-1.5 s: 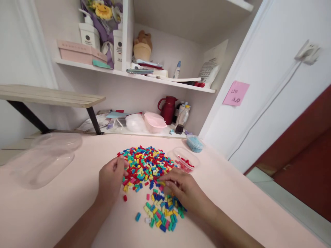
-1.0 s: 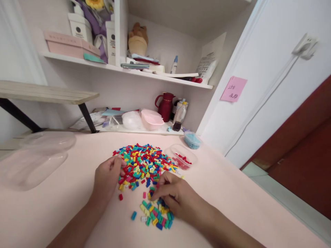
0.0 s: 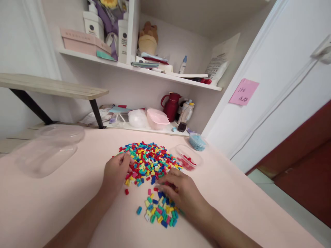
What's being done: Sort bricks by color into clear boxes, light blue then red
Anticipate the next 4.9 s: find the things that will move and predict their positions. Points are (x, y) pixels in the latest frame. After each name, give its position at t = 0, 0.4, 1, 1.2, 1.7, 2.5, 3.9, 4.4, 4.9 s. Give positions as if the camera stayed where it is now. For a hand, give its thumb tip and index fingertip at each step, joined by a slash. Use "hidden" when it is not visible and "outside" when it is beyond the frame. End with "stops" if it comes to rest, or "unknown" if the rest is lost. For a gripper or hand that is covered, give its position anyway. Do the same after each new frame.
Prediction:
small red brick: (156, 189) (156, 190) (188, 154) hidden hidden hidden hidden hidden hidden
right hand: (161, 186)/(158, 186) (160, 189)/(155, 191) (191, 154)/(188, 155) (198, 150)/(194, 148) (170, 182)/(158, 175) (168, 181)/(159, 181) (168, 181)/(157, 181) (180, 165)/(172, 163) (178, 174)/(168, 171)

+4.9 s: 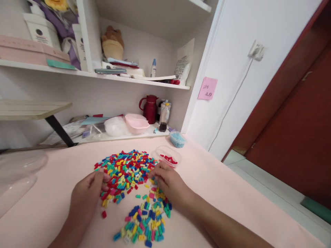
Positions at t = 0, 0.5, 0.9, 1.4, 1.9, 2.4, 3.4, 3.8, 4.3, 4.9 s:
small red brick: (104, 214) (104, 214) (104, 214) (104, 214) (104, 214) (104, 214) (104, 214) (104, 214) (104, 219) (148, 165)
left hand: (104, 174)/(106, 179) (104, 174)/(107, 179) (105, 174)/(107, 179) (105, 172)/(108, 179) (105, 173)/(108, 179) (105, 174)/(107, 179) (106, 173)/(109, 180) (96, 172)/(102, 180) (92, 174)/(100, 181) (94, 171)/(99, 177)
right hand: (159, 179)/(148, 179) (159, 183)/(147, 184) (158, 181)/(150, 178) (159, 182)/(153, 186) (159, 177)/(154, 176) (160, 180)/(155, 180) (164, 164)/(159, 164) (142, 193)/(136, 195) (104, 220)/(101, 222) (148, 164)/(148, 163)

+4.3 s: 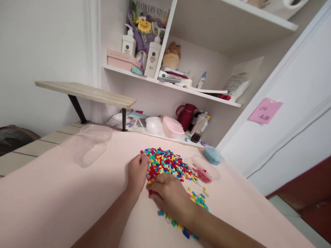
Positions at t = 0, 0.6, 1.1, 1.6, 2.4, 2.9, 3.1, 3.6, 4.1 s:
small red brick: (151, 193) (190, 165) (215, 159) hidden hidden hidden hidden hidden hidden
right hand: (151, 193)/(149, 193) (192, 165)/(190, 164) (218, 160)/(215, 157) (221, 159)/(215, 155) (192, 185)/(185, 183) (191, 182)/(187, 179) (190, 183)/(185, 178) (190, 184)/(186, 181) (189, 185)/(185, 181)

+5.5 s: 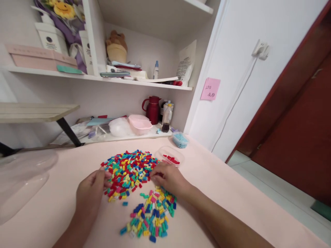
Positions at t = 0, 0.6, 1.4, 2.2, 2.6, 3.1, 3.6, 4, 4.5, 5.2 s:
left hand: (106, 170)/(108, 175) (107, 172)/(110, 177) (108, 173)/(111, 177) (107, 170)/(109, 176) (108, 171)/(108, 177) (108, 171)/(108, 177) (106, 169)/(107, 175) (108, 170)/(110, 175) (110, 170)/(113, 178) (110, 171)/(114, 179)
right hand: (156, 178)/(151, 179) (153, 184)/(151, 180) (155, 180)/(149, 180) (154, 180)/(149, 181) (166, 160)/(162, 161) (183, 148)/(176, 144) (178, 155)/(182, 149) (180, 155)/(179, 150) (177, 155)/(170, 154) (154, 183)/(146, 184)

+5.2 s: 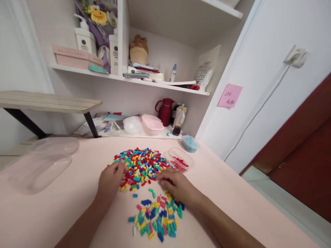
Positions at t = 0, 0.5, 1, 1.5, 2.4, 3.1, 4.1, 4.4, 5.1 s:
right hand: (164, 183)/(156, 182) (162, 185)/(151, 180) (163, 186)/(153, 177) (163, 185)/(153, 177) (162, 187)/(157, 187) (164, 188)/(161, 186) (187, 158)/(183, 157) (162, 185)/(157, 185) (160, 190)/(153, 192)

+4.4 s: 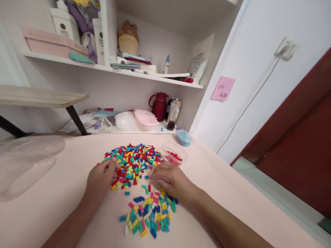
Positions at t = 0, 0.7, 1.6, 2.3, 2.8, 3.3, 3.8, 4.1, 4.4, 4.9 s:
small red brick: (149, 188) (149, 188) (159, 166) hidden hidden hidden hidden hidden hidden hidden
small red brick: hidden hidden hidden hidden hidden (149, 184) (149, 184) (149, 184) (152, 183) (171, 155)
right hand: (155, 181)/(150, 182) (153, 186)/(146, 189) (163, 166)/(159, 167) (154, 182)/(146, 171) (149, 189)/(141, 185) (146, 192)/(138, 179) (152, 182)/(145, 186) (156, 177)/(153, 178) (154, 183)/(152, 184) (175, 155)/(172, 156)

